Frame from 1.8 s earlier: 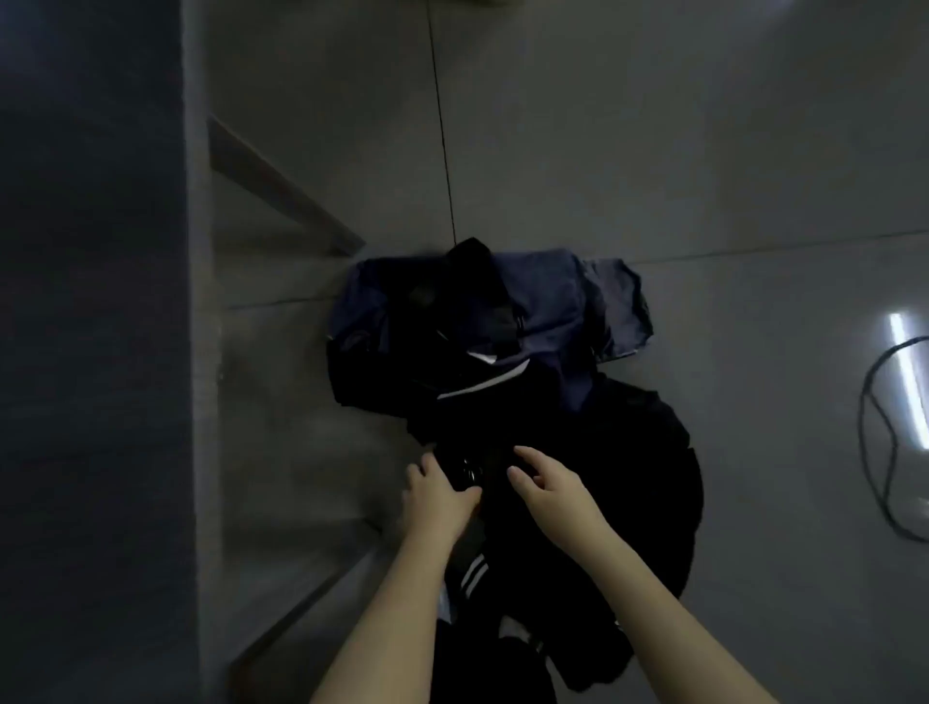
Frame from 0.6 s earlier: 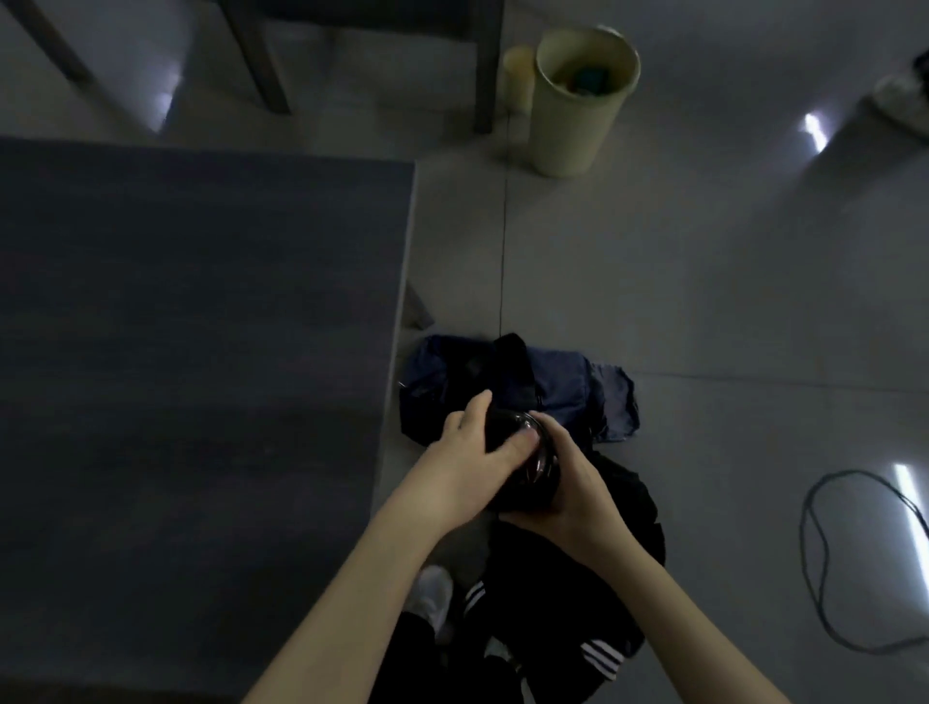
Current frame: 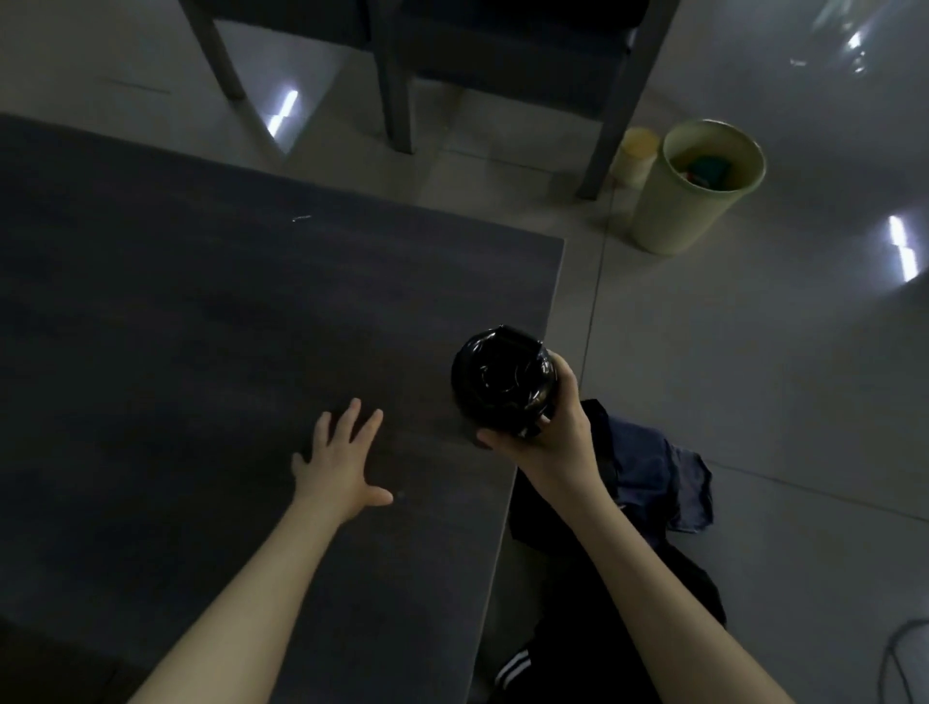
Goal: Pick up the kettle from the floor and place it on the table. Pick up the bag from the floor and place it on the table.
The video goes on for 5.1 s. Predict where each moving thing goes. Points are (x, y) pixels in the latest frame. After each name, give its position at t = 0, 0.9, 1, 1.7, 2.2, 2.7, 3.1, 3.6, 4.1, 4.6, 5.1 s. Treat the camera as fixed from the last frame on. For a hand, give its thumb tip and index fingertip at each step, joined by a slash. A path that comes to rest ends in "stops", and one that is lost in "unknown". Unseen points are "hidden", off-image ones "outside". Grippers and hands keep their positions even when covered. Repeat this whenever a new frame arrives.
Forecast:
black shaker bottle (kettle): (505, 383) (457, 266) stops
navy duffel bag: (627, 467) (627, 467) (627, 467) (627, 467) (627, 467) (602, 458) (603, 459) (625, 455) (682, 467) (823, 687) hidden
left hand: (392, 495)/(376, 404) (392, 492)/(379, 404) (392, 492)/(379, 404) (527, 467)/(530, 430) (525, 450)/(529, 433) (525, 448)/(529, 434) (526, 448)/(530, 434) (522, 447)/(529, 415) (527, 443)/(520, 406) (446, 501)/(438, 464) (371, 523)/(347, 444)
right hand: (479, 439)/(528, 356) (443, 308)/(488, 242) (447, 329)/(497, 262) (587, 509)/(604, 476) (561, 516)/(593, 473) (580, 509)/(573, 503) (588, 507)/(580, 508) (612, 512)/(615, 500) (658, 513)/(662, 502) (789, 584)/(798, 578) outside/(870, 654)

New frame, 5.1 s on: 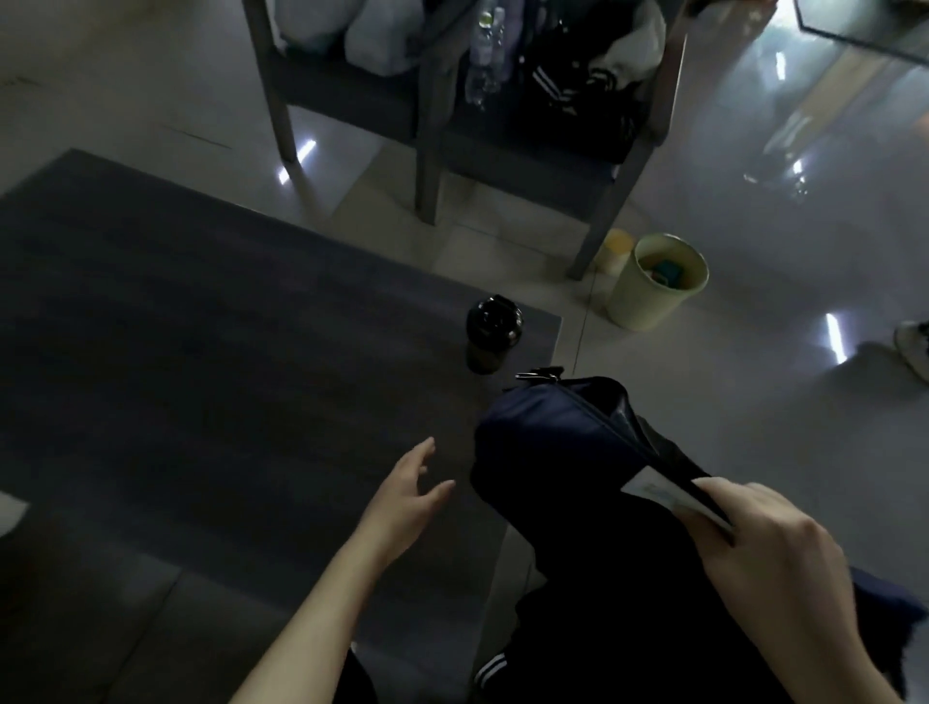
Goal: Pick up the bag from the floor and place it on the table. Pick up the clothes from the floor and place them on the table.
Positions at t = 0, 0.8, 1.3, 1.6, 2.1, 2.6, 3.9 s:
navy duffel bag: (639, 530) (264, 335) (286, 354) (288, 343) (273, 305) stops
left hand: (454, 480)/(434, 436) (123, 277)/(110, 257) (178, 318)/(137, 319) (187, 306)/(140, 305) (171, 276)/(135, 270) (237, 366)/(225, 349) (599, 618)/(595, 594)
right hand: (688, 504)/(684, 497) (221, 250)/(220, 245) (288, 356)/(363, 315) (267, 341)/(296, 321) (250, 290)/(282, 274) (328, 381)/(352, 358) (652, 697)/outside

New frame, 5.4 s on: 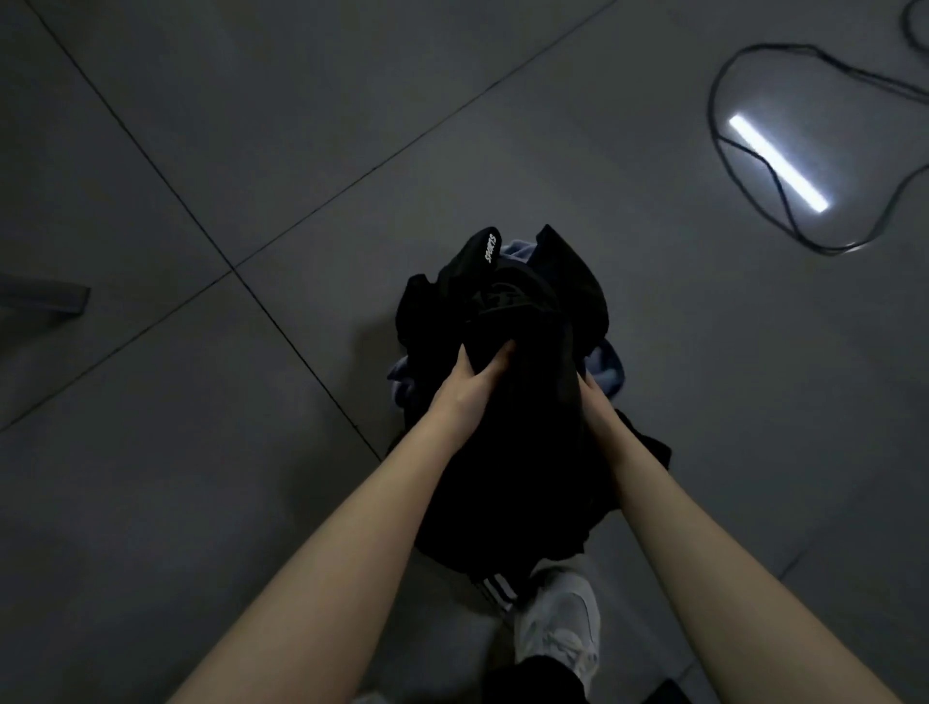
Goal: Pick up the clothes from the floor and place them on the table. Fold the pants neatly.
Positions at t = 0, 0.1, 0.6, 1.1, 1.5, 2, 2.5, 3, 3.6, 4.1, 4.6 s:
left hand: (523, 338)/(486, 328) (527, 337)/(488, 331) (501, 164)/(426, 228) unknown
right hand: (568, 371)/(558, 363) (579, 375)/(584, 369) (646, 278)/(623, 301) unknown

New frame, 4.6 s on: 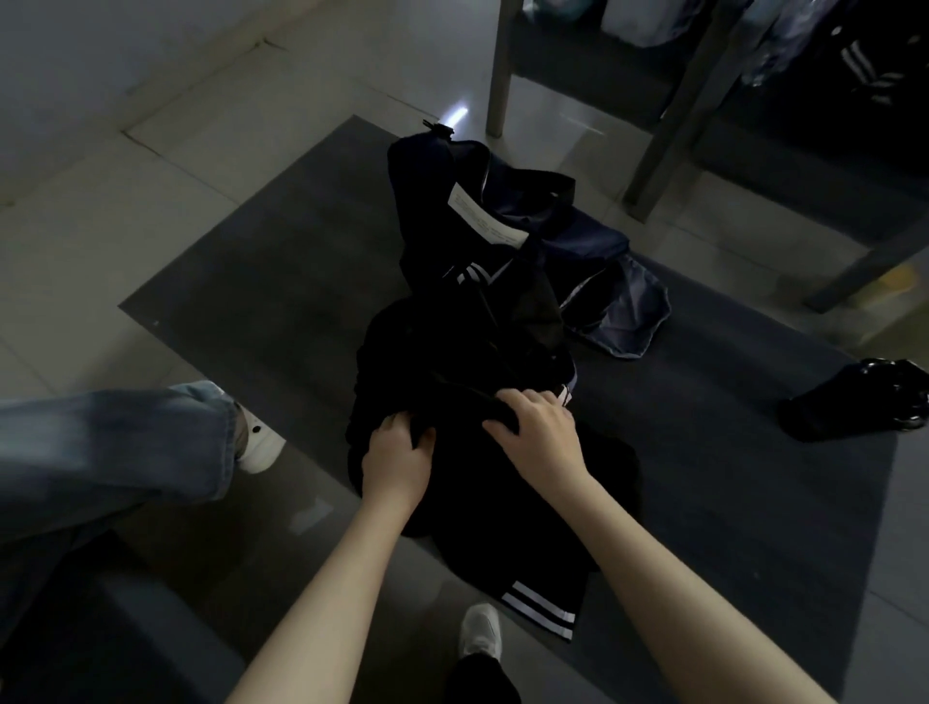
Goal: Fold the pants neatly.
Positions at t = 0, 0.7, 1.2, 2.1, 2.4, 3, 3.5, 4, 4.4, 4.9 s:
pile of dark clothes: (467, 421) (457, 405) stops
black sports pants: (472, 428) (507, 454) (503, 454) (654, 485) (668, 500) (698, 561) (696, 642) (734, 688) outside (738, 628)
left hand: (429, 422)/(421, 413) (428, 418)/(423, 409) (463, 370)/(472, 375) (581, 540)/(601, 460) (608, 541)/(628, 474) (660, 521)/(651, 514) (717, 590)/(682, 602) (669, 621)/(658, 609) (656, 654)/(643, 644) (664, 501)/(653, 496)
right hand: (485, 417)/(498, 389) (587, 459)/(582, 456) (462, 462)/(493, 375) (762, 521)/(751, 515) (709, 559)/(749, 525) (768, 634)/(758, 574) (664, 631)/(702, 594) (821, 693)/(808, 694) outside outside/(920, 658)

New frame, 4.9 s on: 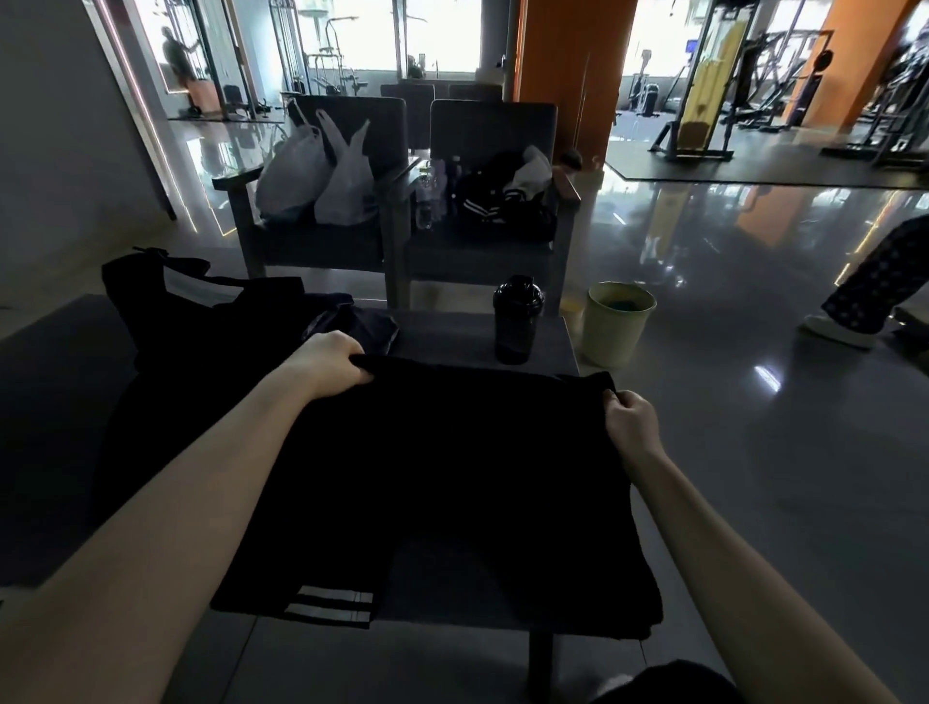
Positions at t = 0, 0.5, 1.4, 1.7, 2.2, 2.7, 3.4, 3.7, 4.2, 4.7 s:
black sports pants: (486, 457) (471, 441) (489, 459) (494, 448) (497, 450) (501, 452) (495, 461) (490, 463) (485, 479) (480, 480)
left hand: (371, 373)/(365, 377) (378, 339)/(377, 331) (447, 436)/(444, 408) (443, 403)/(431, 390) (457, 464)/(465, 458) (509, 488)/(491, 464) (428, 495)/(444, 480) (428, 513)/(418, 493) (428, 524)/(393, 533) (396, 502)/(372, 488)
right hand: (605, 392)/(594, 406) (584, 371)/(578, 380) (579, 431)/(585, 406) (580, 414)/(591, 397) (559, 482)/(572, 457) (562, 502)/(580, 470) (577, 522)/(586, 480) (557, 515)/(571, 475) (541, 541)/(553, 488) (571, 556)/(574, 493)

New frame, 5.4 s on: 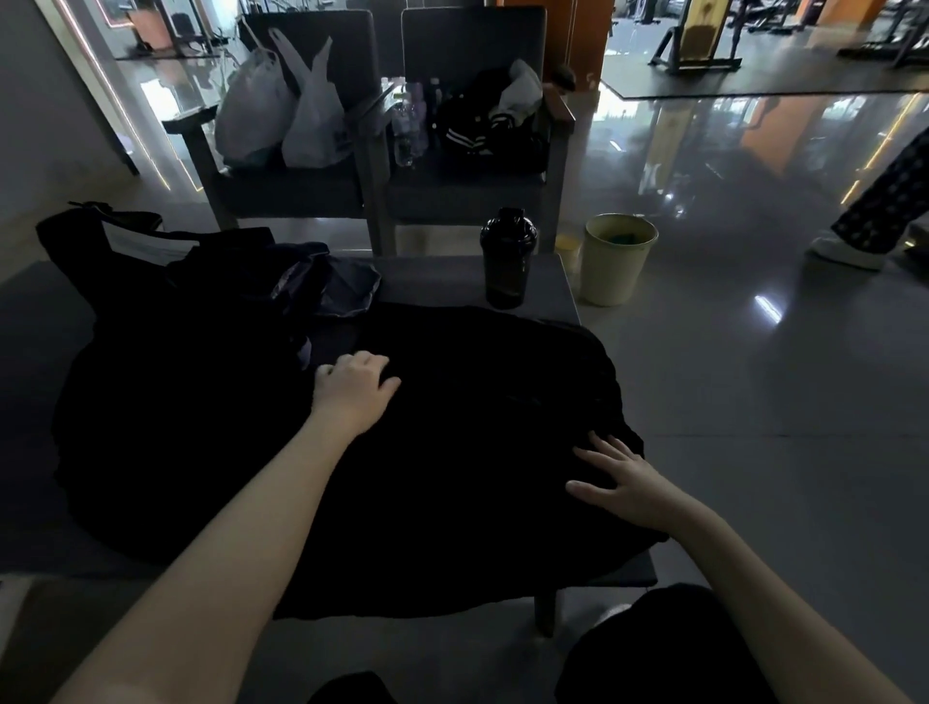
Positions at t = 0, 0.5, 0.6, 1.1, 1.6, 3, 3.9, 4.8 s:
black sports pants: (464, 450) (462, 436) (463, 435) (481, 422) (477, 419) (488, 422) stops
left hand: (394, 375)/(380, 355) (375, 381)/(360, 384) (376, 376)/(360, 381) (419, 327)/(411, 316) (402, 318)/(375, 304) (464, 484)/(464, 438) (404, 508)/(416, 499) (352, 416)/(331, 428)
right hand: (575, 490)/(570, 445) (558, 441)/(554, 415) (554, 416)/(556, 414) (528, 353)/(532, 327) (527, 356)/(531, 328) (621, 446)/(619, 462) (654, 464)/(655, 448) (673, 427)/(669, 429)

